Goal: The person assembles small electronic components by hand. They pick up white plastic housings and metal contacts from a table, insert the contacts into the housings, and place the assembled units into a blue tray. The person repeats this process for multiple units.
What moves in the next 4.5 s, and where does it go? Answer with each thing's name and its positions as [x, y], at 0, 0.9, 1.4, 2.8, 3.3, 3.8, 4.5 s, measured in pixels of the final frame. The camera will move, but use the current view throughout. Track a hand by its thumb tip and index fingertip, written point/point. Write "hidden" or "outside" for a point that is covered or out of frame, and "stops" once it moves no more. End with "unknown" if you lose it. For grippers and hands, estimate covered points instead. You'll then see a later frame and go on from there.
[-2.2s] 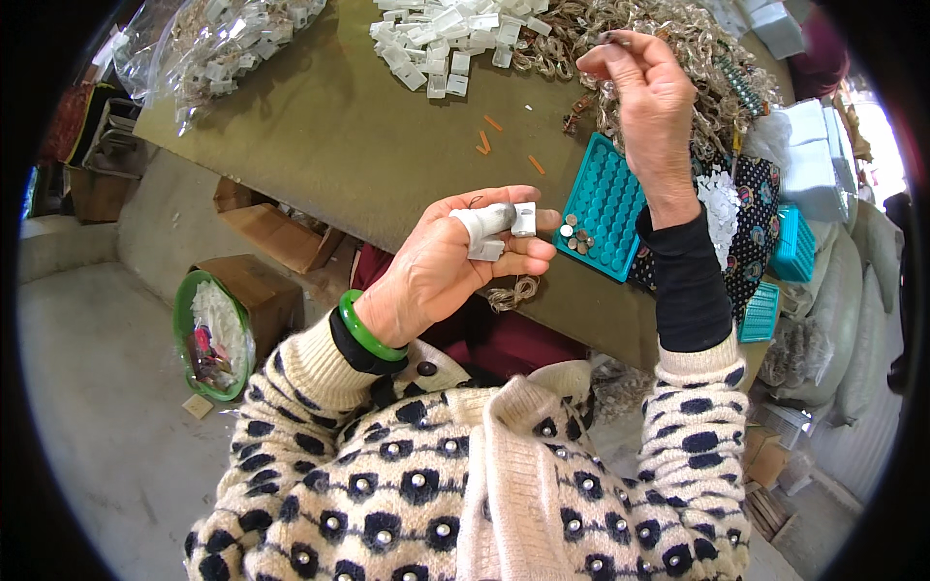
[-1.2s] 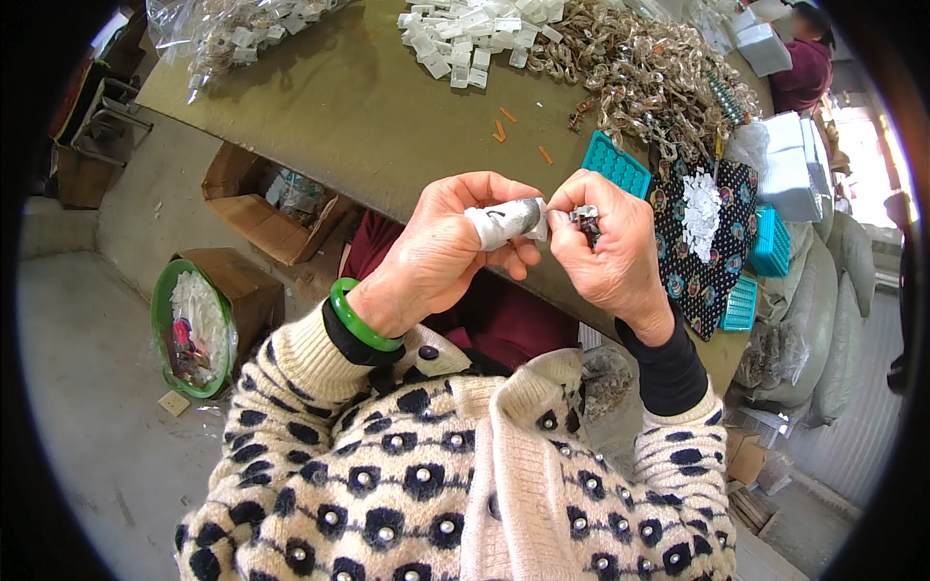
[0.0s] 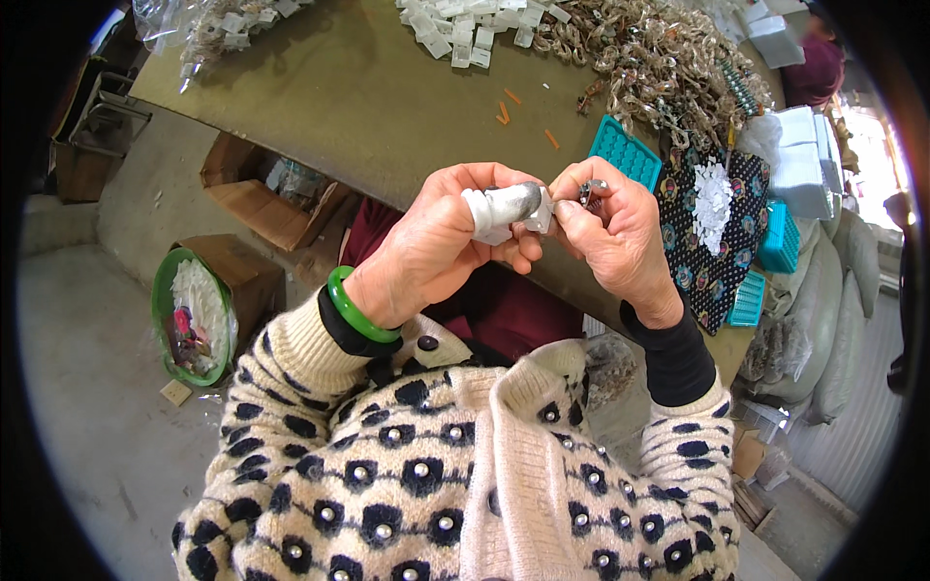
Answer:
white plastic housing with coiled wire: [539, 212] [530, 205] [527, 200] [480, 202] [489, 219] [499, 239] [502, 252]
coiled wire with small circuit board: [590, 196] [579, 187] [575, 180] [566, 162] [580, 214] [598, 246] [586, 252]
left hand: [518, 185]/[536, 194] [509, 178]/[529, 188] [503, 170]/[526, 185] [482, 157]/[509, 156] [516, 168]/[521, 168] [518, 184]/[535, 195] [518, 199]/[536, 233]
right hand: [559, 206]/[560, 206] [545, 199]/[549, 197] [545, 195]/[546, 194] [553, 184]/[541, 162] [545, 203]/[555, 157] [557, 223]/[565, 206] [577, 238]/[576, 241]

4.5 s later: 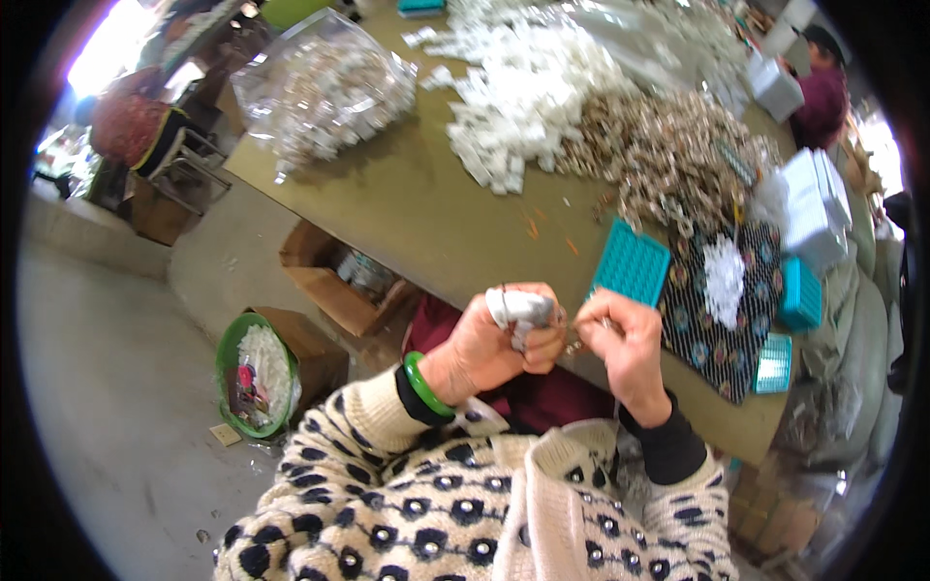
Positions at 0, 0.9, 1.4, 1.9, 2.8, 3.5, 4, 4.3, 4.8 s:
white plastic housing with coiled wire: [522, 334] [317, 62] hidden hidden hidden hidden hidden hidden hidden
coiled wire with small circuit board: [593, 334] [597, 366] [585, 373] [590, 333] [587, 355] [585, 321] [560, 336] [557, 322] [537, 357]
white hinged plastic housing: hidden hidden hidden [550, 221] [563, 268] [539, 263] [536, 259] [536, 258] [552, 299]
left hand: [533, 295]/[547, 320] [327, 61]/[340, 29] [453, 163]/[469, 154] [538, 236]/[545, 219] [552, 300]/[555, 268] [542, 279]/[541, 267] [529, 267]/[537, 246] [523, 272]/[540, 255] [546, 311]/[554, 297]
right hand: [586, 324]/[584, 326] [587, 314]/[583, 308] [580, 322]/[577, 313] [593, 276]/[592, 271] [580, 301]/[579, 298] [564, 289]/[568, 287] [558, 294]/[567, 291] [576, 303]/[582, 290] [612, 312]/[617, 305]

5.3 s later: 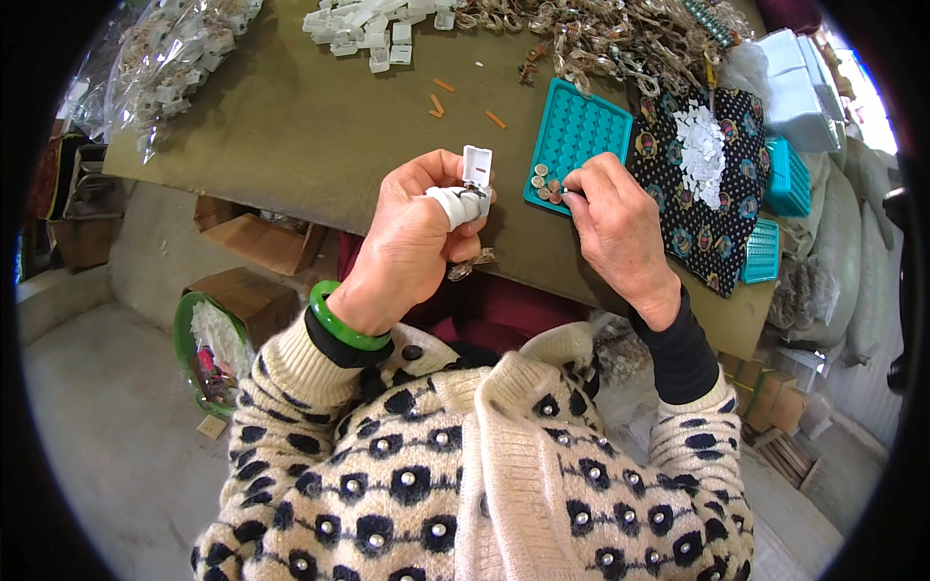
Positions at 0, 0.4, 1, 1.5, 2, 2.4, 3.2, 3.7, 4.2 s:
coiled wire with small circuit board: [468, 266] [470, 265] [473, 261] [478, 263] [490, 268] [502, 265] [471, 261] hidden hidden
white hinged plastic housing: [477, 179] [493, 173] [493, 169] [513, 175] [522, 182] [489, 180] [506, 167] [517, 176] [527, 186]
silver button battery: [562, 190] [581, 178] [553, 181] [512, 188] [521, 197] [516, 191] [504, 178] hidden hidden
silver button battery: hidden hidden hidden hidden hidden [555, 189] [524, 173] [518, 194] hidden
left hand: [474, 202]/[476, 186] [479, 193]/[491, 167] [484, 197]/[491, 161] [508, 204]/[511, 173] [518, 209]/[520, 179] [482, 193]/[485, 177] [469, 182]/[495, 159] [488, 201]/[505, 175] [499, 205]/[510, 187]
right hand: [573, 197]/[575, 188] [582, 182]/[575, 173] [563, 188]/[562, 179] [533, 201]/[522, 184] [539, 201]/[538, 194] [563, 199]/[567, 186] [528, 178]/[534, 163] [523, 200]/[532, 176] [544, 177]/[530, 134]

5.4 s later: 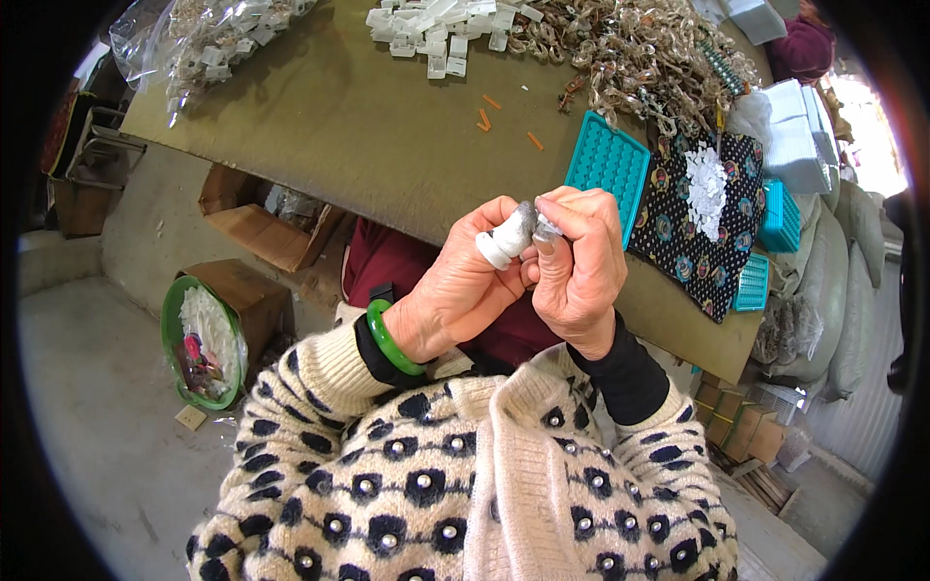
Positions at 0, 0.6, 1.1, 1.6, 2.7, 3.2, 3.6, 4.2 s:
coiled wire with small circuit board: hidden [553, 239] [550, 239] [551, 236] hidden hidden hidden [497, 252]
white hinged plastic housing: [542, 225] [525, 204] [523, 203] [536, 207] [538, 220] [555, 224] [566, 235] [517, 192]
small white plastic tab: hidden hidden [662, 225] [657, 220] [555, 216] [572, 221] [574, 229] hidden
left hand: [505, 212]/[528, 211] [497, 197]/[517, 177] [495, 200]/[514, 179] [504, 197]/[530, 180] [510, 204]/[532, 193] [535, 212]/[547, 197] [545, 226]/[552, 210] [494, 176]/[512, 164]
right hand: [531, 225]/[541, 199] [695, 224]/[695, 207] [671, 225]/[675, 214] [659, 222]/[661, 222] [557, 220]/[567, 218] [573, 224]/[584, 221] [578, 235]/[585, 229] [579, 117]/[570, 103]

